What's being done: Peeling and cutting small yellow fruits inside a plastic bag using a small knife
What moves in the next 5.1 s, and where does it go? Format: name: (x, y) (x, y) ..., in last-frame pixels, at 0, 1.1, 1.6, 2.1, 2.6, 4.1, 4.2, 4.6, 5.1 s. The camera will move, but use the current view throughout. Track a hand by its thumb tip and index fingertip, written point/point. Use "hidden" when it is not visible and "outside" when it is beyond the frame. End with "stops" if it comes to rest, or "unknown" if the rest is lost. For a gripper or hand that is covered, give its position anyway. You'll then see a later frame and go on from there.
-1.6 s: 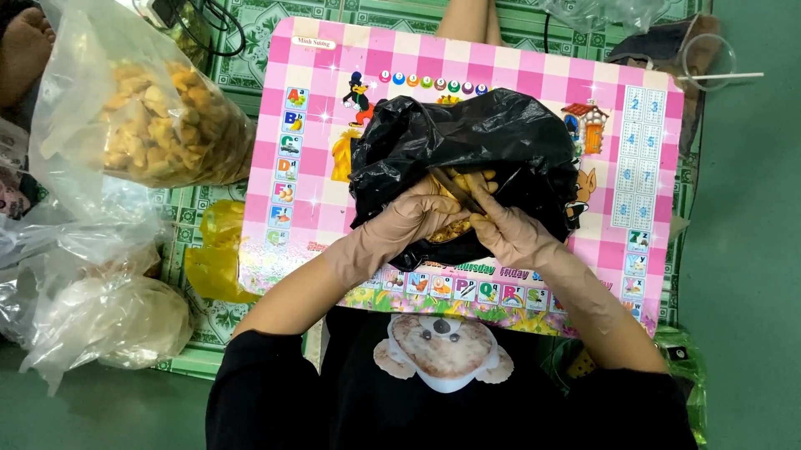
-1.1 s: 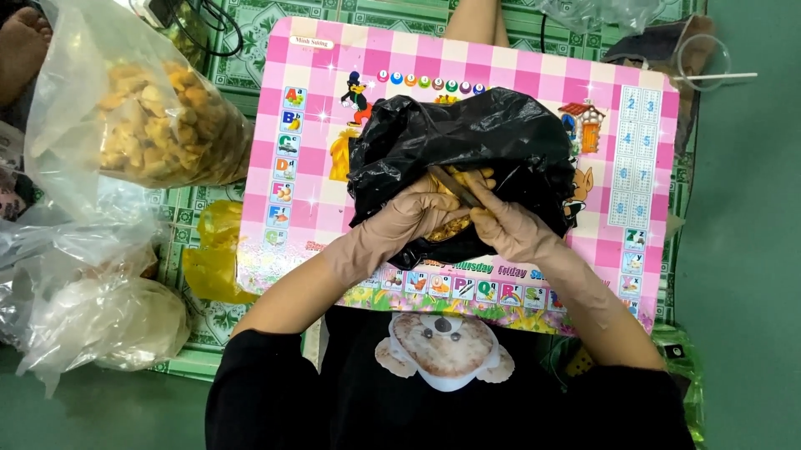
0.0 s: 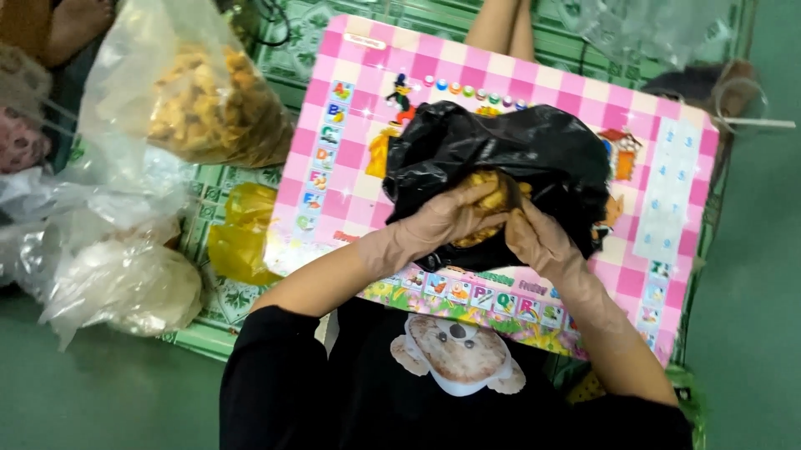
small knife: (512, 195) (490, 187) (503, 179) (490, 185) (498, 200) (490, 195) (488, 198) (499, 193) (489, 198)
left hand: (467, 190)/(501, 180) (486, 185)/(512, 169) (480, 172)/(504, 169) (475, 170)/(491, 164) (470, 176)/(504, 167) (477, 186)/(494, 184) (473, 187)/(486, 188) (479, 192)/(487, 193) (479, 198)/(490, 192)
right hand: (532, 214)/(507, 215) (508, 220)/(504, 188) (510, 212)/(504, 187) (499, 219)/(490, 185) (503, 235)/(514, 180) (501, 220)/(499, 188) (504, 197)/(484, 212) (502, 230)/(507, 197) (499, 226)/(499, 196)

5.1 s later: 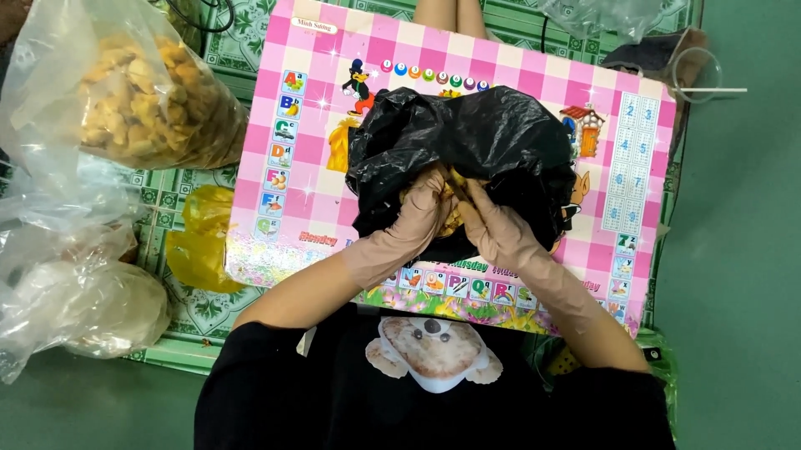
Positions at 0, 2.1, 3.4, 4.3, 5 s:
small knife: (454, 186) (481, 179) (467, 179) (476, 161) (478, 164)
small yellow fruit piece: (448, 188) (457, 178) (453, 180) (467, 166) (463, 170)
left hand: (445, 185)/(456, 178) (445, 172)/(468, 161) (449, 163)/(469, 159) (457, 149)/(476, 146) (460, 151)/(482, 154)
right hand: (467, 214)/(464, 184) (495, 193)/(488, 180) (495, 204)/(480, 215) (480, 199)/(472, 179) (492, 198)/(480, 189)

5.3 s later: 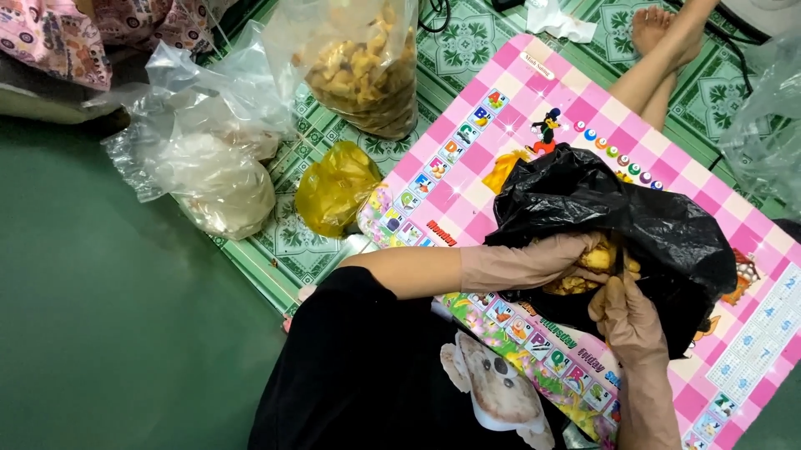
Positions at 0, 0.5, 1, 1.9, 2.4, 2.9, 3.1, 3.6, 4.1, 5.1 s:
small knife: (619, 260) (613, 258) (623, 259) (602, 263) (622, 266) (629, 268) (619, 271) (622, 263) (616, 269) (599, 267)
small yellow fruit piece: (598, 256) (597, 258) (601, 257) (587, 261) (610, 264) (623, 268) (614, 268) (616, 264) (606, 265) (598, 270)
left hand: (601, 238)/(616, 251) (601, 242)/(612, 252) (607, 236)/(625, 253) (576, 241)/(601, 242) (615, 249)/(634, 260) (617, 248)/(643, 244) (616, 250)/(648, 240) (621, 247)/(634, 260) (614, 262)/(635, 266) (603, 277)/(634, 262)
right hand: (617, 288)/(612, 292) (626, 283)/(610, 253) (615, 293)/(609, 279) (617, 279)/(611, 306) (626, 289)/(616, 269) (638, 297)/(629, 297) (615, 308)/(623, 279) (619, 311)/(620, 272) (622, 312)/(612, 292) (602, 301)/(613, 272)

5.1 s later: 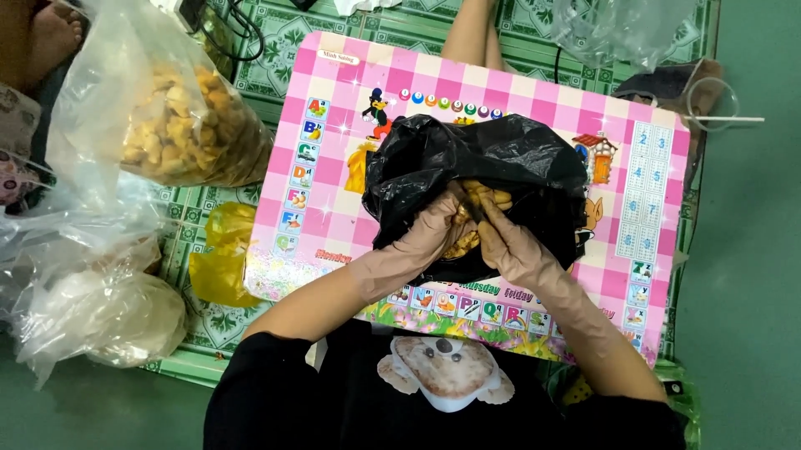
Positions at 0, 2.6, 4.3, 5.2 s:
small knife: (469, 204) (481, 212) (474, 202) (486, 214)
left hand: (468, 215)/(485, 188) (484, 222)/(485, 215) (488, 216)/(494, 204) (452, 198)/(458, 213)
right hand: (486, 233)/(482, 202) (487, 245)/(480, 225) (492, 235)/(482, 230) (497, 229)/(488, 219)

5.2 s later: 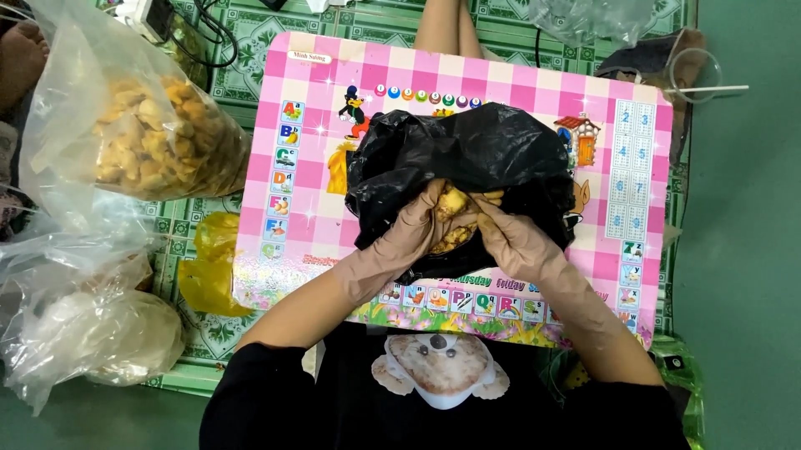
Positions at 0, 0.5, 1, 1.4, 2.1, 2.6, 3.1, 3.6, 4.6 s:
small knife: (471, 202) (451, 203) (460, 200) (468, 202) (486, 190) (481, 198) (466, 182) (464, 173) (468, 181)
small yellow-brown fruit piece: hidden hidden hidden hidden hidden (463, 209) (456, 190) (456, 192) (441, 200)
left hand: (433, 190)/(440, 205) (435, 190)/(453, 187) (438, 191)/(460, 174) (434, 198)/(450, 179) (448, 205)/(469, 197) (451, 213)/(473, 219) (462, 212)/(463, 170) (469, 208)/(465, 163) (471, 208)/(475, 196)
right hand: (483, 217)/(472, 208) (475, 228)/(469, 203) (472, 228)/(470, 187) (488, 219)/(476, 192) (498, 220)/(489, 188) (495, 215)/(480, 193) (491, 208)/(482, 184) (498, 205)/(488, 173) (500, 216)/(497, 213)

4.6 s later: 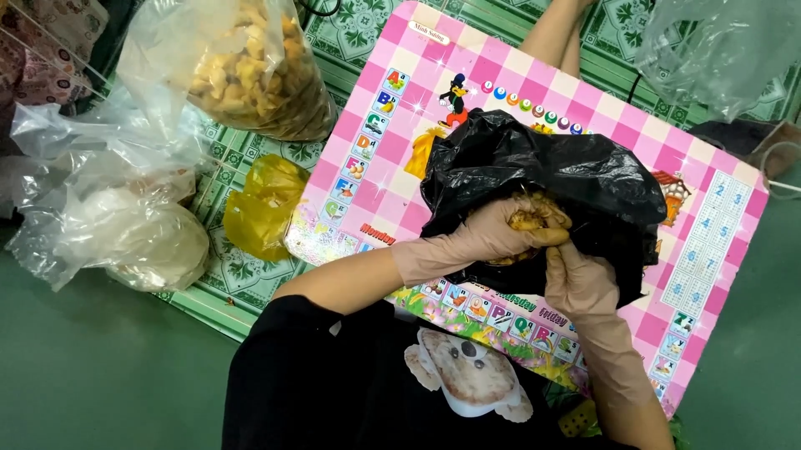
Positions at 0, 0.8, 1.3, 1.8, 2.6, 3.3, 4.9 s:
small knife: (536, 210) (534, 209) (532, 209) (544, 209) (535, 211) (542, 218) (564, 215)
small yellow-brown fruit piece: (526, 221) (522, 222) (520, 221) (523, 225) (519, 225) (518, 243) (542, 226)
left hand: (557, 238)/(560, 228) (553, 236)/(552, 234) (552, 240)/(553, 231) (557, 245)/(560, 232) (549, 241)/(556, 224) (542, 280)/(544, 250) (557, 238)/(575, 204)
right hand: (557, 254)/(554, 250) (562, 239)/(565, 270) (550, 258)/(551, 247) (568, 248)/(558, 282) (541, 265)/(543, 242) (566, 255)/(545, 239) (575, 251)/(565, 261)

